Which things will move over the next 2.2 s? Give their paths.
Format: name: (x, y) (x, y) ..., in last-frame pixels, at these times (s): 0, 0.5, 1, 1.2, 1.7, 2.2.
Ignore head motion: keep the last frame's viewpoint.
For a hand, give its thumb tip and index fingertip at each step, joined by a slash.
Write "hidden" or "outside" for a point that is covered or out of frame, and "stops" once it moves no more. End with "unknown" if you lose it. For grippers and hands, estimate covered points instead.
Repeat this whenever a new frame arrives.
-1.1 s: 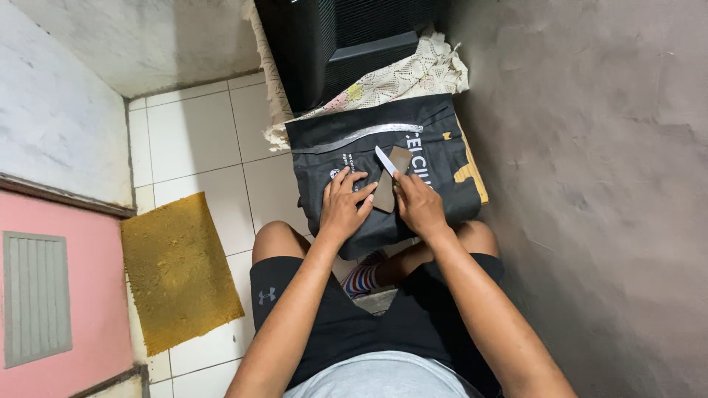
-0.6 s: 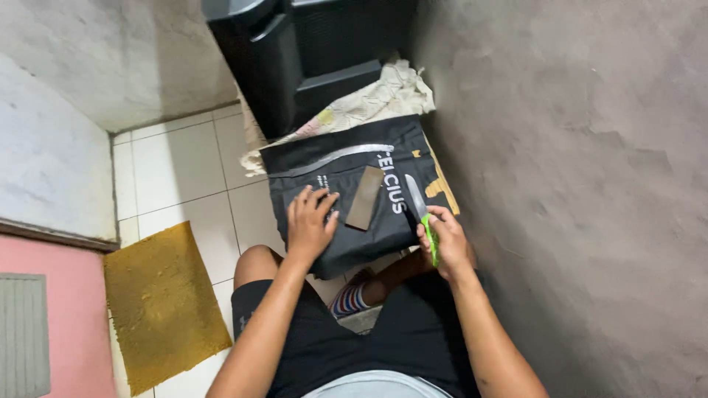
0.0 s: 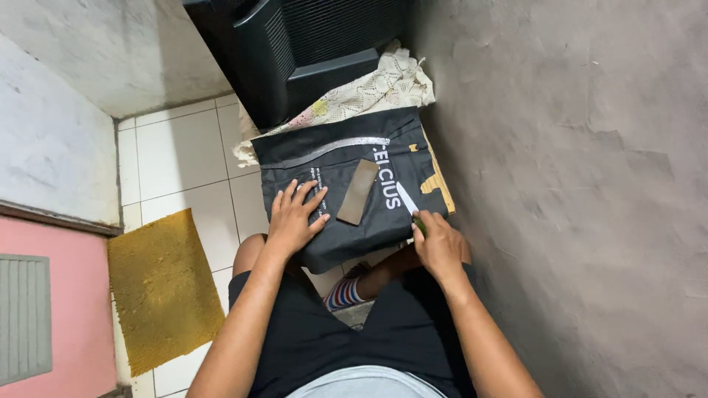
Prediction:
small knife with green handle: (414, 212) (424, 230) (433, 219) (419, 224) (441, 226) (400, 237)
left hand: (327, 218)/(326, 191) (391, 238)/(403, 218) (392, 247)/(403, 229) (390, 250)/(403, 228) (389, 247)/(403, 231) (385, 213)/(387, 195)
right hand: (413, 227)/(414, 216) (427, 232)/(429, 224) (435, 231)/(436, 217) (419, 239)/(420, 225) (445, 233)/(446, 224) (406, 242)/(401, 230)

